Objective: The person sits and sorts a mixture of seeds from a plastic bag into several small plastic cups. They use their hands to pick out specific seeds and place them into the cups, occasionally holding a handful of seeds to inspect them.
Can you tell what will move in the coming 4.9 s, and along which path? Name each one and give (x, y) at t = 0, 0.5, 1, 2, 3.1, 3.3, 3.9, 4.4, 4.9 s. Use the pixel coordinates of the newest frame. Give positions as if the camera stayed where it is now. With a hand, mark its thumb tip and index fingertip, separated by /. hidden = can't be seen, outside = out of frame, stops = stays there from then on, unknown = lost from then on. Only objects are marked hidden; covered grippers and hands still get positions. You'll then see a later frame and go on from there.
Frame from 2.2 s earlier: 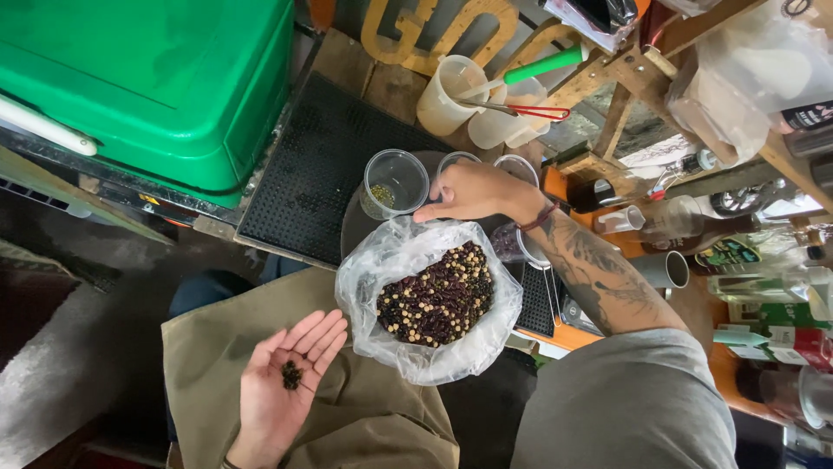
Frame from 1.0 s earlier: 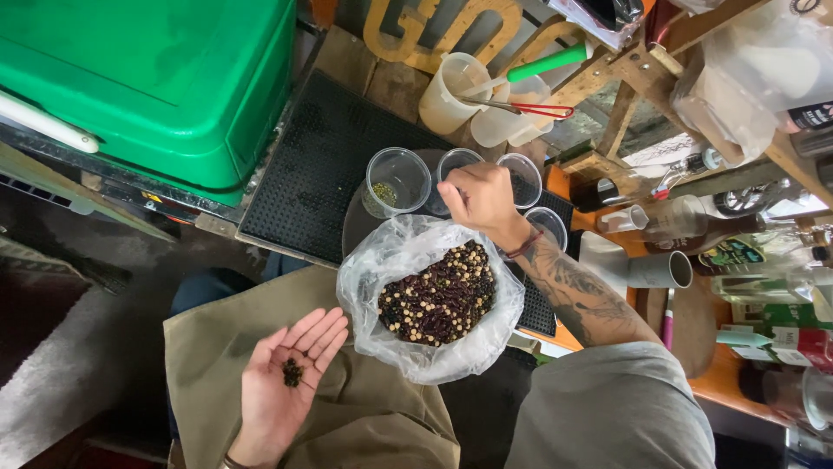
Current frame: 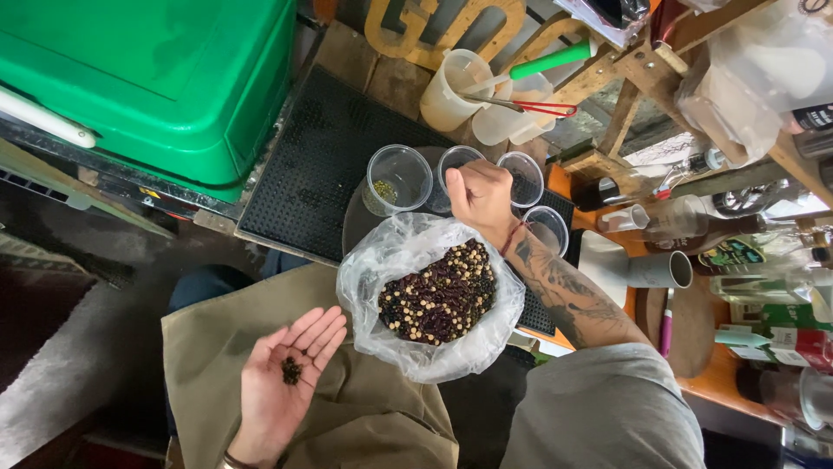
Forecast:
small handful of green and black seeds: (290, 371) (292, 371) (297, 371) (337, 332) (346, 326) (346, 326) (344, 329) (339, 325) (334, 324)
left hand: (283, 330)/(323, 311) (283, 331)/(322, 312) (287, 329)/(329, 311) (317, 293)/(359, 252) (326, 280)/(372, 239) (326, 280)/(371, 241) (325, 283)/(370, 243) (321, 279)/(367, 243) (316, 279)/(360, 238)
right hand: (452, 170)/(471, 198) (449, 168)/(462, 192) (410, 137)/(401, 162) (355, 315)/(350, 300) (350, 311)/(337, 295) (348, 314)/(336, 301) (349, 317)/(336, 314) (454, 234)/(447, 230) (447, 213)/(447, 212)

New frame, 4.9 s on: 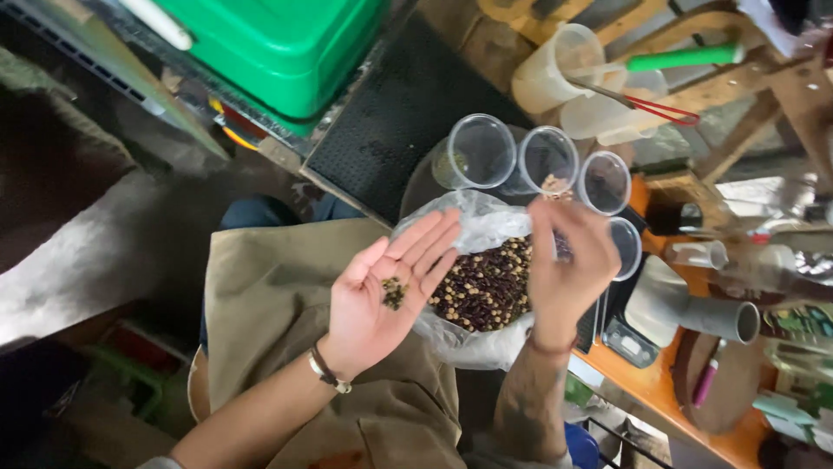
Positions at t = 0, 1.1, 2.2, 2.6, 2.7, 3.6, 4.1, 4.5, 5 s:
right hand: (533, 208)/(533, 206) (396, 288)/(404, 280) (428, 285)/(424, 272) (402, 287)/(400, 280) (403, 287)/(400, 280) (408, 289)/(400, 276) (556, 233)/(552, 233) (455, 260)/(447, 251) (406, 286)/(416, 267)

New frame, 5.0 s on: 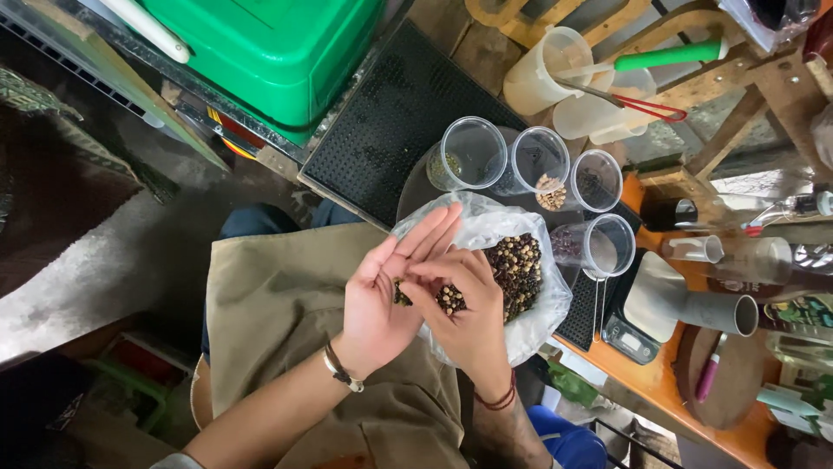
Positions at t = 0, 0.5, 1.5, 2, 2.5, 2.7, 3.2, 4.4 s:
small handful of green and black seeds: (401, 292) (437, 238) (457, 169) (453, 170) (452, 177) stops
left hand: (390, 243)/(442, 209) (423, 181)/(478, 149) (444, 112)/(501, 89) (444, 114)/(499, 95) (445, 121)/(490, 108) (452, 116)/(499, 105) (448, 120)/(499, 105) (439, 116)/(497, 102)
right hand: (401, 284)/(411, 266) (477, 268)/(441, 226) (507, 201)/(477, 151) (499, 194)/(484, 149) (469, 165)/(467, 160) (475, 166)/(468, 160) (569, 143)/(566, 138) (508, 210)/(484, 165)

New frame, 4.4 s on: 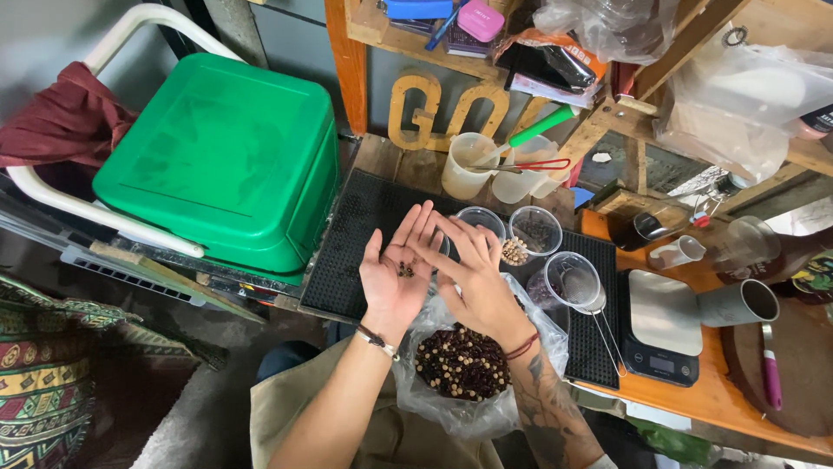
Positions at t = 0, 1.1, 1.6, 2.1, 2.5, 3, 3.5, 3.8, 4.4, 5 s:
right hand: (446, 281)/(414, 254) (441, 279)/(408, 260) (433, 256)/(418, 245) (436, 231)/(434, 232) (491, 234)/(488, 228) (439, 251)/(423, 244) (409, 277)/(405, 268) (410, 273)/(408, 272) (458, 234)/(458, 231) (429, 259)/(440, 250)

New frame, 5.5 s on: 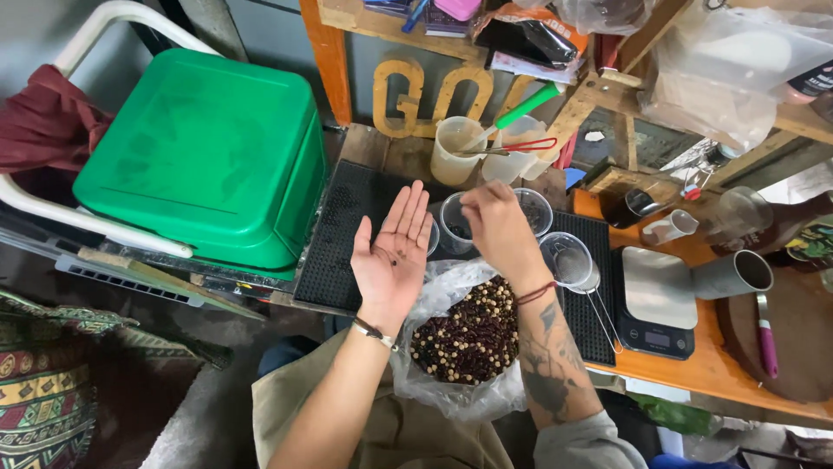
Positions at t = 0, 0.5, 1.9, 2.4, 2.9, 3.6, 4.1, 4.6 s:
left hand: (366, 217)/(408, 189) (358, 215)/(398, 184) (309, 358)/(311, 334) (346, 359)/(357, 344) (341, 363)/(354, 350) (413, 383)/(420, 416) (455, 381)/(463, 419) (435, 336)/(460, 333)
right hand: (457, 213)/(459, 207) (403, 244)/(399, 240) (552, 281)/(566, 260) (463, 319)/(467, 299) (447, 314)/(460, 304) (471, 292)/(471, 327) (510, 275)/(509, 312) (524, 280)/(528, 313)

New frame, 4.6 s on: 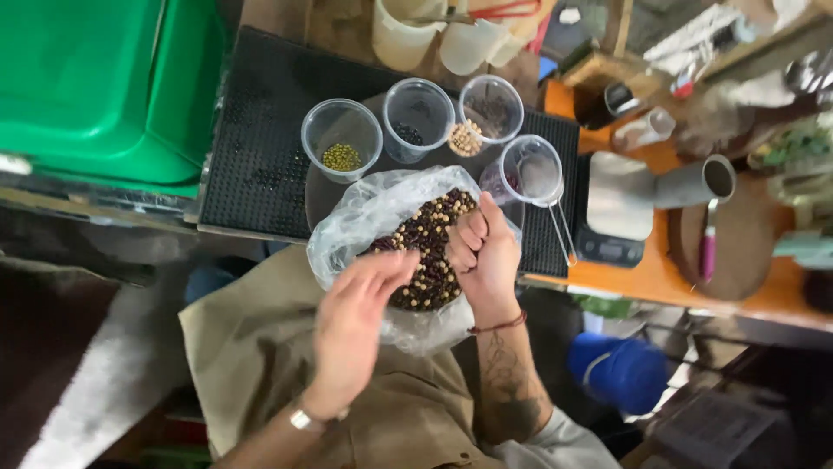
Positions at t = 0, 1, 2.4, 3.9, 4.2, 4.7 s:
left hand: (372, 275)/(405, 268) (402, 231)/(438, 208) (400, 227)/(432, 210) stops
right hand: (484, 195)/(486, 234) (509, 238)/(450, 264) (423, 255)/(421, 247) (438, 253)/(433, 232) (421, 265)/(417, 241) (417, 259)/(411, 247)

